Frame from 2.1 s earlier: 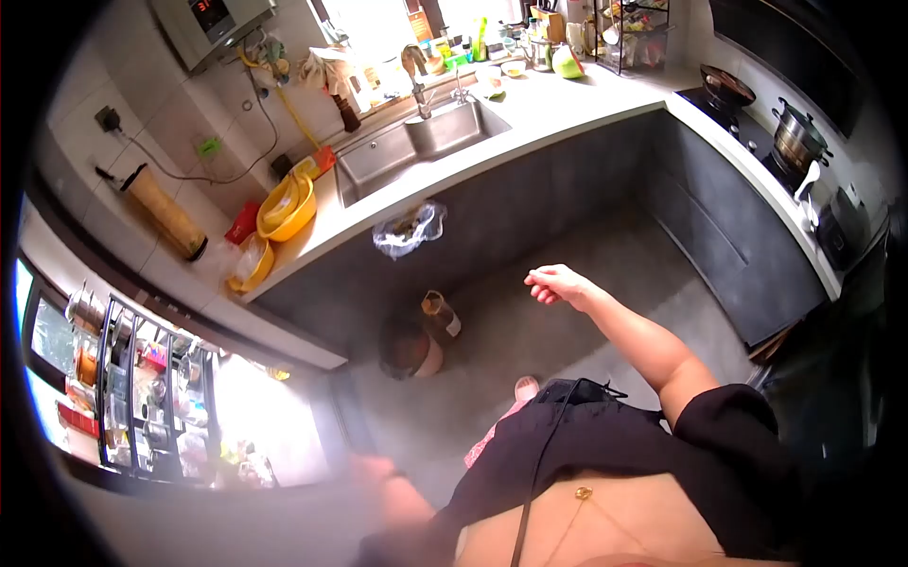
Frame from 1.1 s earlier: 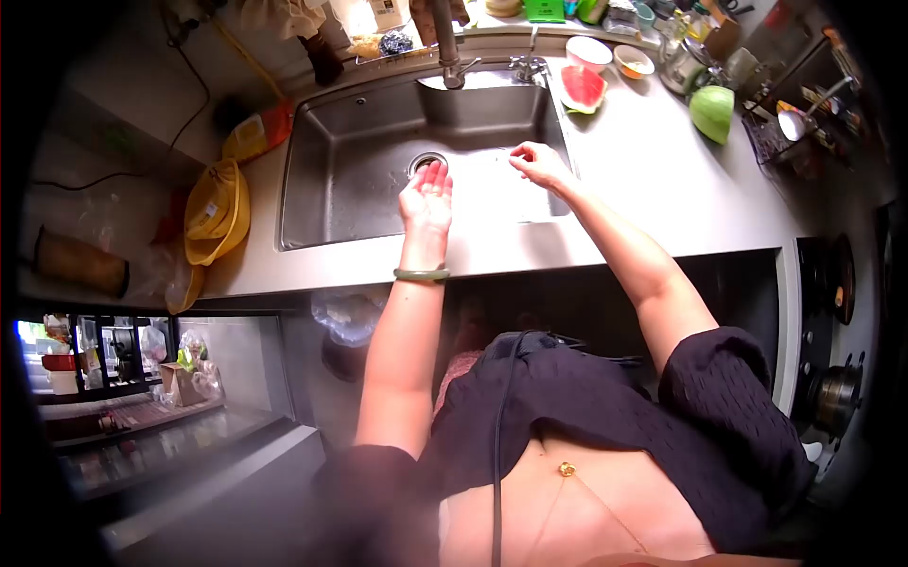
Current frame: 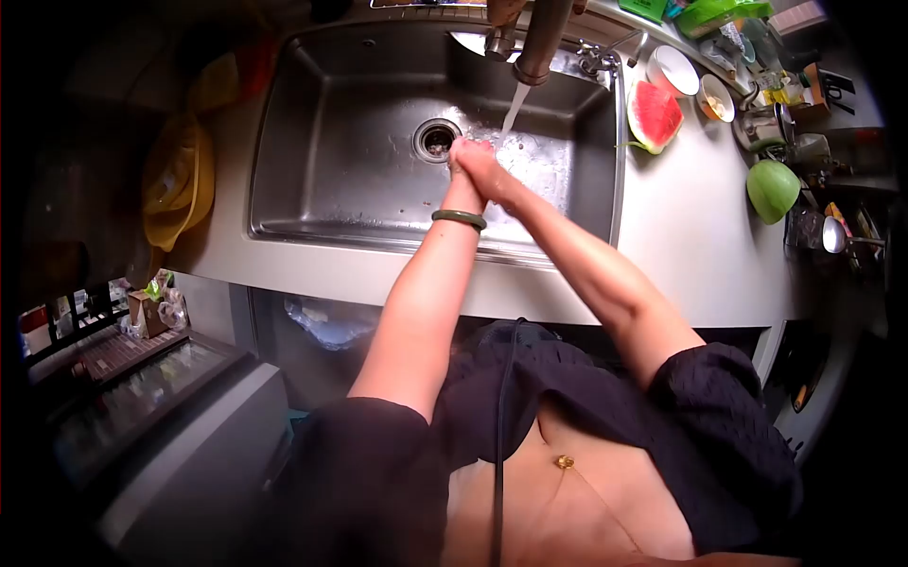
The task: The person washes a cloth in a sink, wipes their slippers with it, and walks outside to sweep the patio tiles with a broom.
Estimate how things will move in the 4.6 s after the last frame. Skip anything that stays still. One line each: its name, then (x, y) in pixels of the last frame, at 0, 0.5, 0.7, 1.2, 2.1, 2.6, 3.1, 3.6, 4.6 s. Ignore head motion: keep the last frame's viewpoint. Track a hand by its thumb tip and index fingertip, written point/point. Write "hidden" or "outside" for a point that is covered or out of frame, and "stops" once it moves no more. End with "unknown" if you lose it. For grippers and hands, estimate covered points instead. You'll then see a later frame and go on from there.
beige cleaning cloth: (511, 9) (511, 9) (511, 9) (511, 9) (511, 9) (511, 9) (511, 9) outside (492, 146)
left hand: (456, 137)/(469, 141) (493, 127)/(514, 123) (483, 127)/(506, 120) (479, 120)/(491, 138) (486, 123)/(503, 130) (470, 131)/(491, 136) (500, 150)/(504, 145) (468, 117)/(495, 131) (479, 128)/(470, 122)
right hand: (457, 165)/(457, 149) (494, 124)/(488, 128) (495, 133)/(485, 134) (487, 127)/(479, 134) (482, 132)/(475, 146) (484, 125)/(476, 144) (520, 121)/(530, 108) (579, 55)/(591, 62) (504, 127)/(482, 130)

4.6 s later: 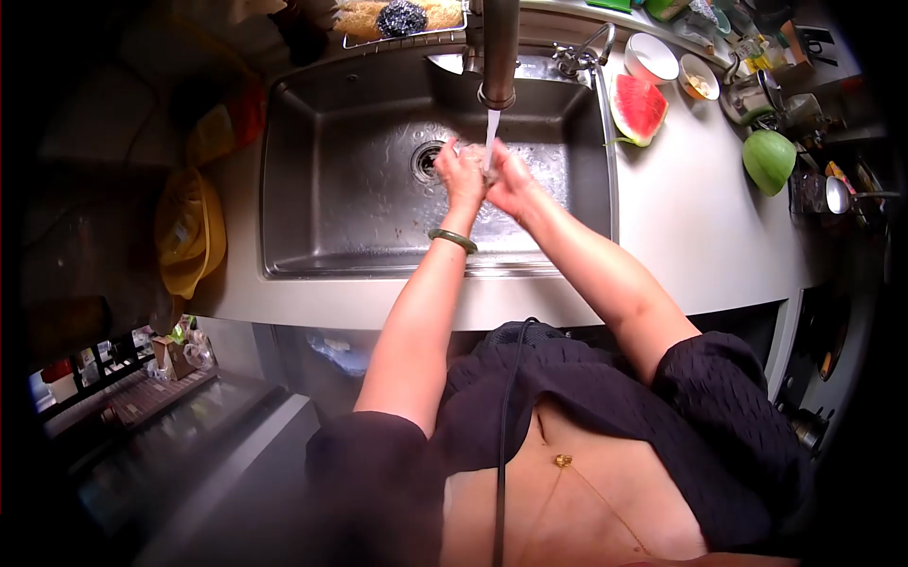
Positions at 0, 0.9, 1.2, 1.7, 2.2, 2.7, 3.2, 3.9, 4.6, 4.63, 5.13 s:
beige cleaning cloth: (482, 164) (475, 170) (474, 181) (488, 160) (479, 176) (494, 165) (471, 160) (463, 181) (473, 215) (474, 214) (464, 194)
left hand: (467, 150)/(457, 144) (474, 159)/(476, 164) (458, 153)/(468, 156) (476, 156)/(472, 141) (451, 160)/(470, 153) (473, 164)/(487, 156) (484, 166)/(461, 146) (464, 181)/(458, 183) (451, 194)/(454, 184) (452, 193)/(453, 187) (464, 191)/(465, 193)
right hand: (490, 144)/(469, 151) (476, 151)/(460, 157) (471, 150)/(461, 164) (472, 136)/(461, 143) (476, 146)/(466, 156) (485, 82)/(485, 92) (470, 146)/(470, 162) (458, 170)/(470, 182) (454, 185)/(461, 203) (456, 183)/(459, 202) (445, 180)/(464, 191)

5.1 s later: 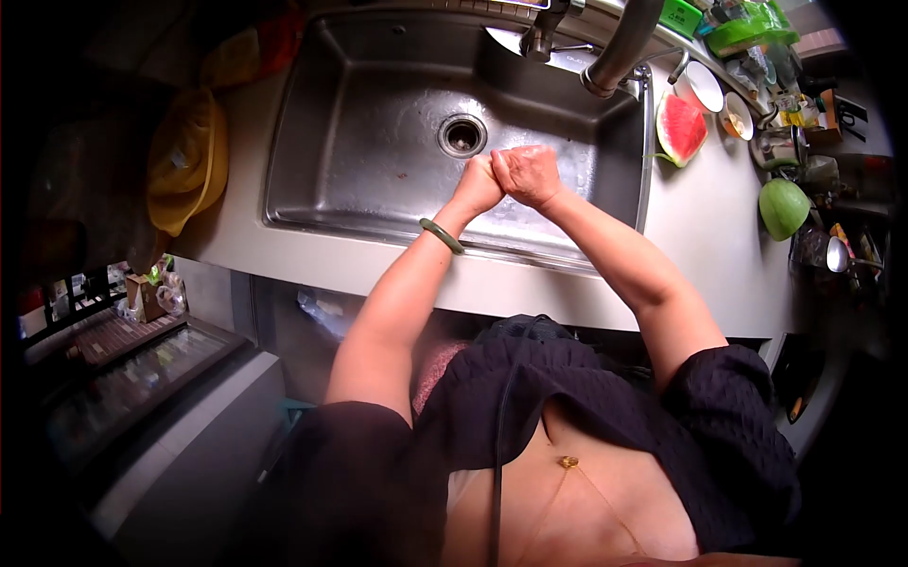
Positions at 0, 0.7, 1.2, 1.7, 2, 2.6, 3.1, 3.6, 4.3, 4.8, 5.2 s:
beige cleaning cloth: (504, 173) (498, 141) (500, 162) (656, 327) (713, 428) (654, 459) (527, 416) (494, 374) (516, 373) (493, 380) (492, 373)
left hand: (506, 170)/(505, 173) (466, 139)/(472, 128) (487, 145)/(499, 147) (663, 346)/(719, 329) (695, 428)/(719, 382) (652, 453)/(665, 444) (503, 373)/(505, 366) (492, 372)/(494, 365) (505, 379)/(504, 374) stops
right hand: (494, 153)/(508, 169) (546, 146)/(544, 156) (542, 176)/(548, 163) (639, 317)/(629, 273) (712, 430)/(725, 416) (657, 462)/(659, 460) (531, 418)/(530, 411) (496, 365)/(498, 373) (508, 372)/(517, 372) (484, 379)/(484, 375) (487, 374)/(487, 373)

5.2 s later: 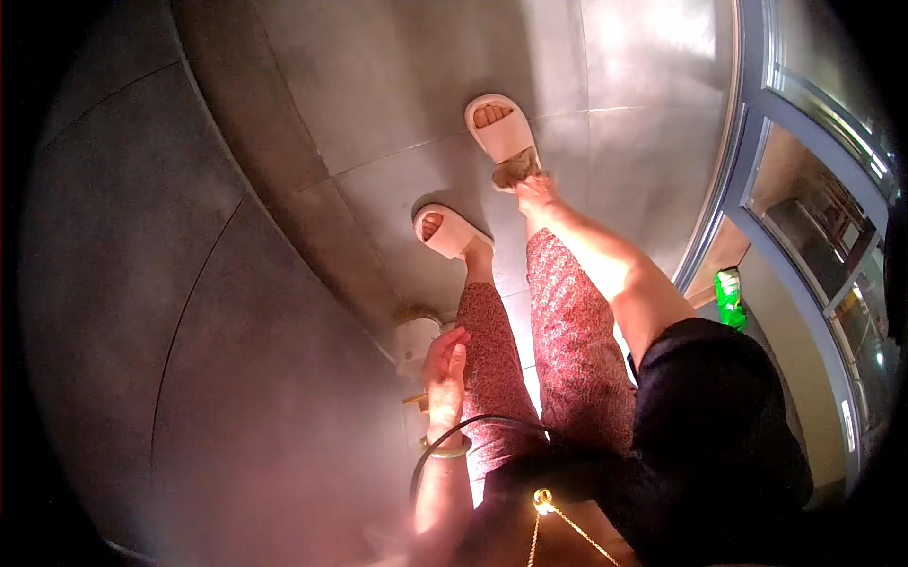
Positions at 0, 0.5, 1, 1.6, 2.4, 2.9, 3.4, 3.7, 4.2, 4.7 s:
beige cleaning cloth: (515, 172) (536, 158) (462, 196) (420, 242) (387, 436) hidden hidden hidden hidden outside
left hand: (463, 346)/(460, 332) (462, 345)/(463, 332) (457, 338)/(471, 328) (454, 350)/(460, 337) (358, 459)/(351, 424) unknown
right hand: (517, 192)/(517, 181) (534, 172)/(528, 171) (465, 218)/(458, 208) (441, 260)/(431, 256) (383, 402)/(381, 402) unknown

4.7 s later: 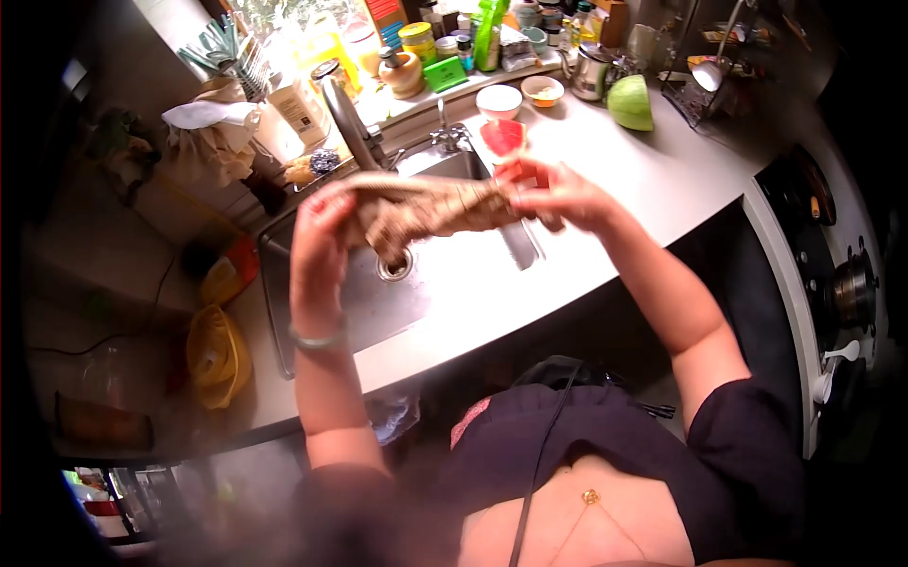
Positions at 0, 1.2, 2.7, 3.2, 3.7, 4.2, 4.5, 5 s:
beige cleaning cloth: (426, 210) (392, 100) hidden hidden hidden hidden hidden hidden
left hand: (352, 192)/(366, 183) (530, 248)/(549, 250) outside outside unknown
right hand: (510, 200)/(497, 173) (675, 368)/(673, 372) (479, 533)/(468, 530) outside unknown

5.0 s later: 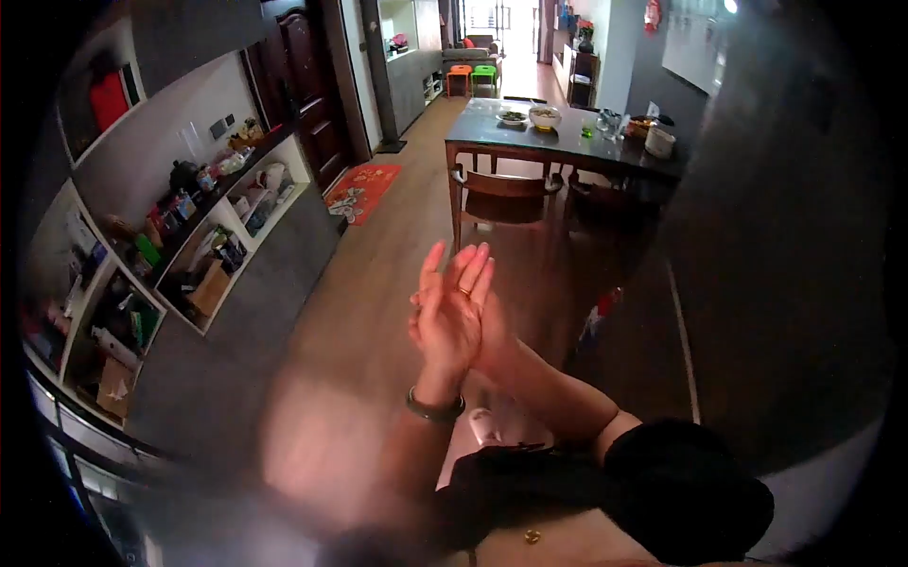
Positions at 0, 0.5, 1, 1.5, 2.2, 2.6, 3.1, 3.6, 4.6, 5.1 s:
left hand: (432, 279)/(446, 245) (327, 159)/(331, 161) (373, 95)/(383, 91) (372, 41)/(367, 33) (417, 33)/(409, 26) (437, 45)/(438, 43) (479, 46)/(482, 47) (478, 47)/(479, 50) (501, 39)/(502, 41) (508, 35)/(508, 36)
right hand: (474, 273)/(432, 283) (355, 134)/(341, 139) (368, 85)/(367, 80) (391, 40)/(400, 29) (424, 31)/(431, 24) (439, 44)/(438, 42) (477, 48)/(476, 50) (494, 44)/(493, 45) (534, 59)/(535, 59) (529, 54)/(530, 54)

